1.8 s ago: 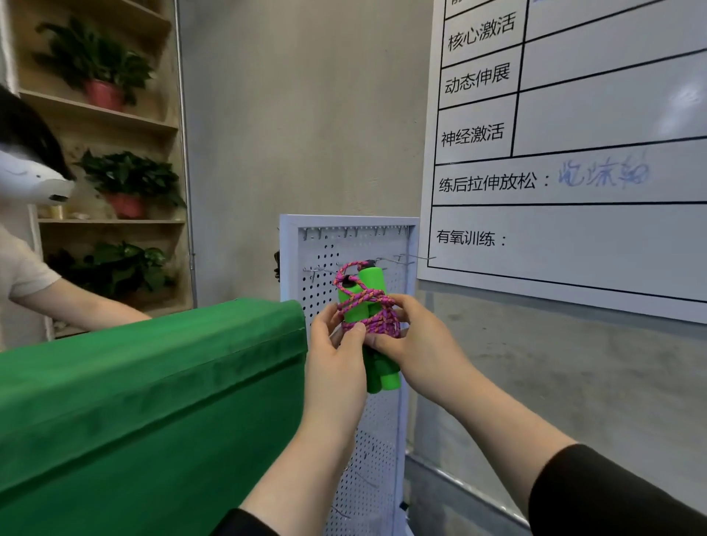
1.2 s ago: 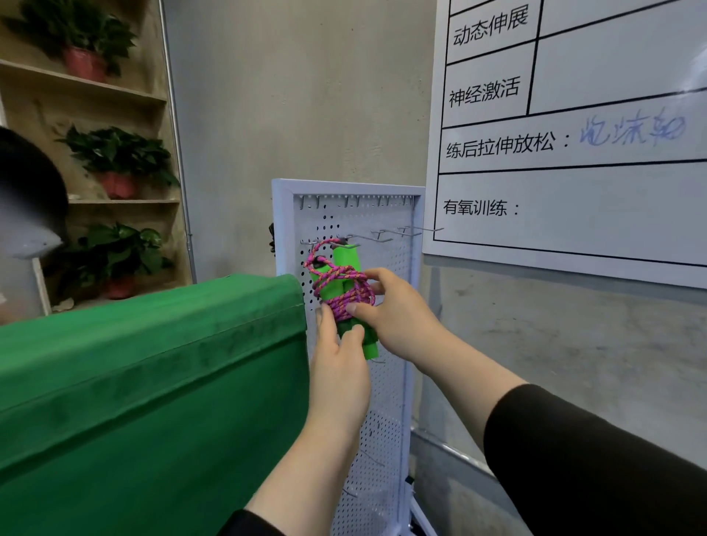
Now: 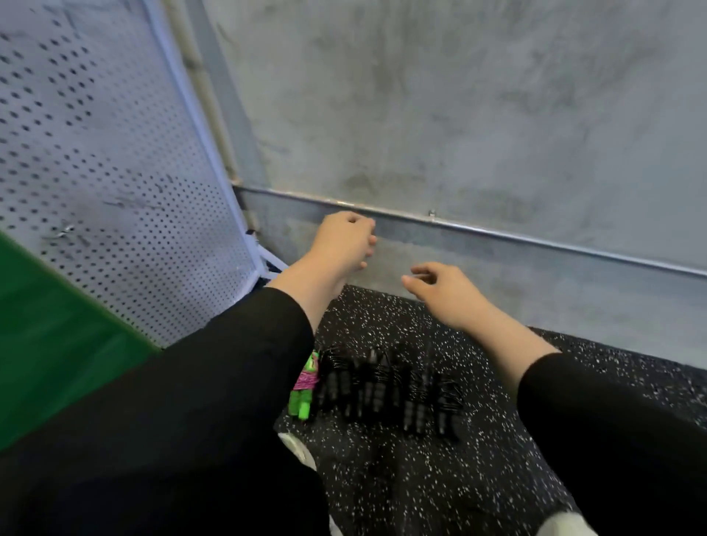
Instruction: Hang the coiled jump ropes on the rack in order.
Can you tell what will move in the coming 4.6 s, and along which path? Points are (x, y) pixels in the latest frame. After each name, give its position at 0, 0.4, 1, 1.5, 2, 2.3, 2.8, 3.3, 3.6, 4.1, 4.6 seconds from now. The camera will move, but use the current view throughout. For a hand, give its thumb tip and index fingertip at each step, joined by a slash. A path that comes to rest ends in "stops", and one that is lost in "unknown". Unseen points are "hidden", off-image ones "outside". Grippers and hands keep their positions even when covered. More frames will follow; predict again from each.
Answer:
black jump rope: (383, 387) (383, 387) (380, 367) (387, 257) (191, 44) outside outside outside outside outside outside
left hand: (369, 222)/(375, 227) (367, 346)/(368, 344) (367, 366)/(374, 365) (369, 229)/(373, 240) (144, 2)/outside outside outside outside outside outside (178, 76)/(192, 63)
right hand: (401, 278)/(409, 273) (394, 362)/(408, 353) (379, 377)/(390, 369) (391, 265)/(398, 243) (192, 40)/outside outside outside outside outside outside (378, 135)/(380, 127)

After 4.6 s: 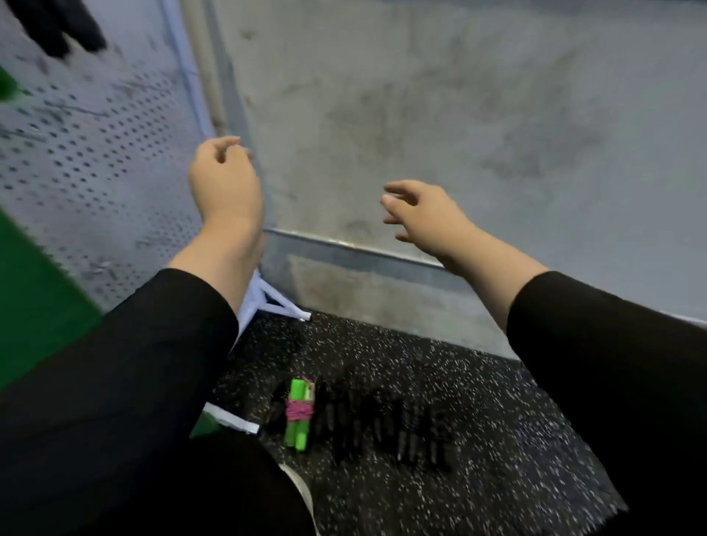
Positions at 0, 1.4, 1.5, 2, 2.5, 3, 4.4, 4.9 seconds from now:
black jump rope: (440, 437) (444, 428) (447, 419) (426, 265) (258, 71) outside outside outside
left hand: (235, 153)/(245, 142) (435, 406)/(434, 400) (439, 397)/(439, 391) (418, 245)/(424, 253) (226, 22)/(253, 32) outside (158, 38)/(179, 67) (401, 266)/(406, 276)
right hand: (385, 197)/(385, 189) (443, 424)/(445, 423) (447, 412)/(450, 409) (433, 265)/(439, 248) (232, 101)/(239, 57) outside (201, 53)/(230, 36) (422, 318)/(433, 316)

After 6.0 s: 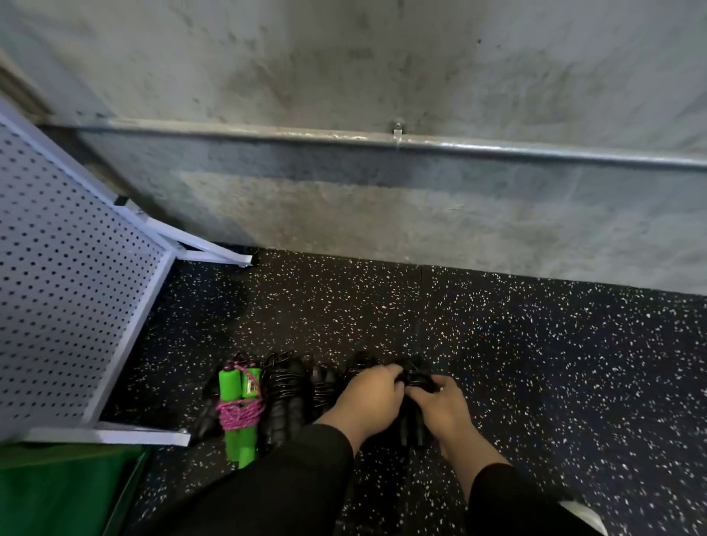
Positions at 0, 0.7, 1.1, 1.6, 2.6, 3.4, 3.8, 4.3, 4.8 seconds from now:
black jump rope: (360, 367) (360, 367) (360, 367) (360, 367) (360, 367) (360, 367) (360, 367) (377, 351) (89, 146)
left hand: (399, 380)/(400, 371) outside unknown
right hand: (410, 389)/(427, 379) (131, 19)/outside unknown

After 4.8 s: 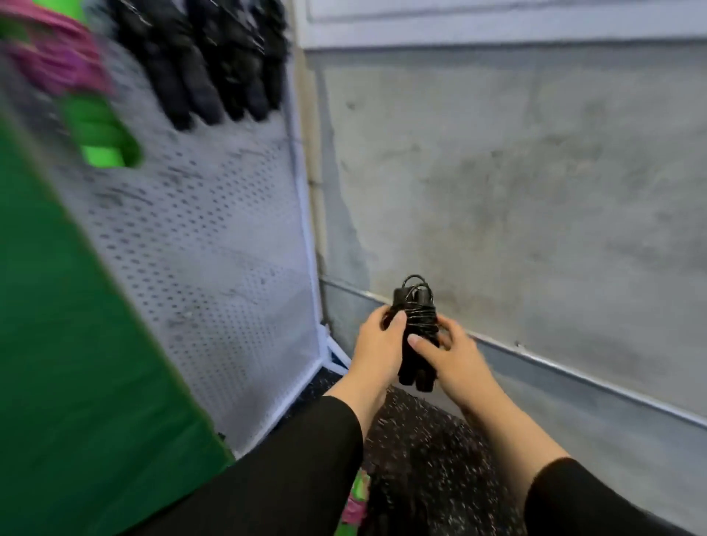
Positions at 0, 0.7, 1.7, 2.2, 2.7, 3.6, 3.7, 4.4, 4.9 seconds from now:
black jump rope: (416, 334) (226, 266) (206, 253) (208, 256) (193, 251) hidden hidden (186, 260) (186, 260)
black jump rope: (393, 504) (393, 504) (393, 504) (393, 504) (393, 504) (393, 504) (393, 504) (405, 442) (356, 283)
left hand: (401, 311)/(406, 310) (198, 264)/(194, 249) (169, 257)/(160, 247) (166, 260)/(159, 250) (192, 299)/(204, 286) (388, 472)/(384, 478) (385, 490)/(380, 498) (388, 420)/(379, 427) (339, 274)/(337, 265)
right hand: (412, 340)/(426, 316) (230, 275)/(232, 239) (201, 262)/(196, 225) (193, 260)/(197, 225) (185, 266)/(202, 229) (417, 493)/(429, 494) (407, 503)/(412, 508) (401, 457)/(415, 433) (357, 299)/(370, 264)

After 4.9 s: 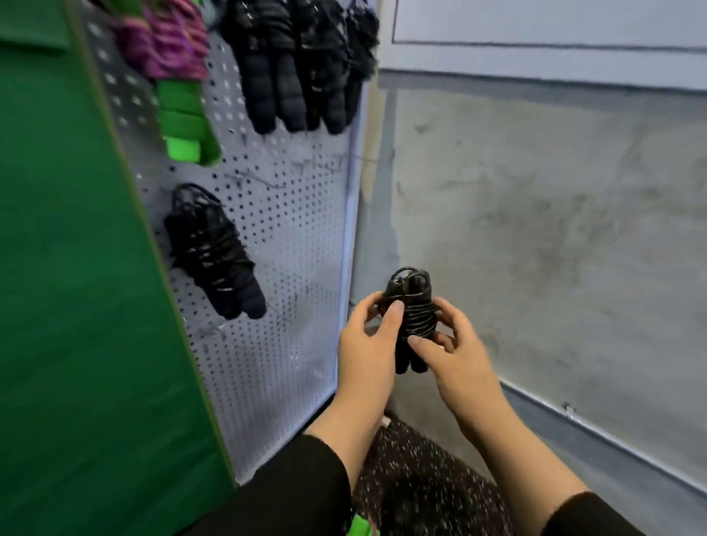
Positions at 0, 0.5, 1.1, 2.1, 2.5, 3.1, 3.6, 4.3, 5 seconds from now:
black jump rope: (409, 317) (331, 258) (306, 243) (263, 233) stops
black jump rope: outside outside outside outside outside outside outside (435, 346) (360, 232)
left hand: (396, 306)/(393, 294) (310, 259)/(290, 237) (280, 243)/(259, 225) (285, 281)/(293, 269) (397, 399)/(400, 415) outside outside (425, 333)/(426, 323) (336, 241)/(332, 218)
right hand: (411, 337)/(429, 298) (338, 279)/(349, 238) (310, 254)/(323, 215) (299, 250)/(310, 223) (430, 447)/(430, 436) outside outside (432, 360)/(452, 335) (357, 224)/(364, 208)

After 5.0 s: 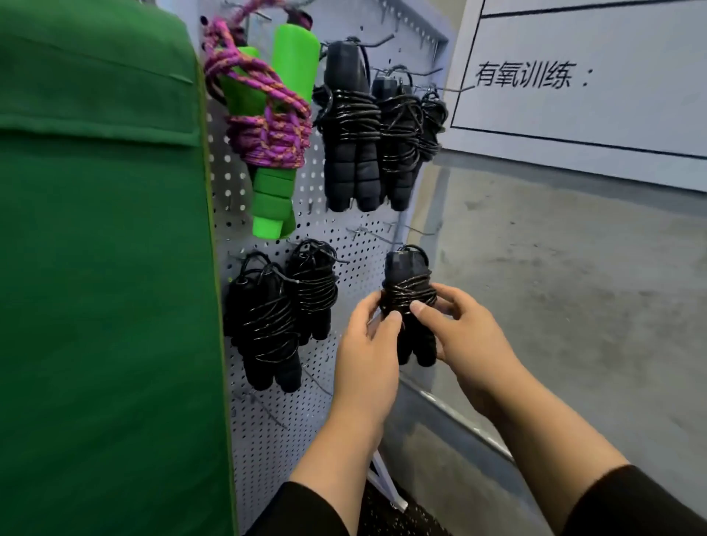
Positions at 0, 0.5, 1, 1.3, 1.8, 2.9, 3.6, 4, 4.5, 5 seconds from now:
black jump rope: (410, 304) (401, 295) (376, 275) (357, 281) stops
green jump rope with pink cord: outside outside outside outside outside outside (500, 411) (469, 334) (449, 293) (443, 275)
left hand: (391, 317)/(389, 292) (389, 304)/(378, 277) (374, 314)/(363, 287) (372, 325)/(382, 327) (418, 534)/outside outside (460, 386)/(462, 365) (430, 322)/(438, 306) (430, 306)/(431, 278) (428, 285)/(423, 259)
right hand: (414, 301)/(419, 282) (408, 290)/(405, 280) (382, 279)/(386, 269) (392, 298)/(407, 289) outside outside (475, 420)/(496, 380) (450, 344)/(466, 305) (447, 289)/(452, 271) (446, 265)/(437, 261)

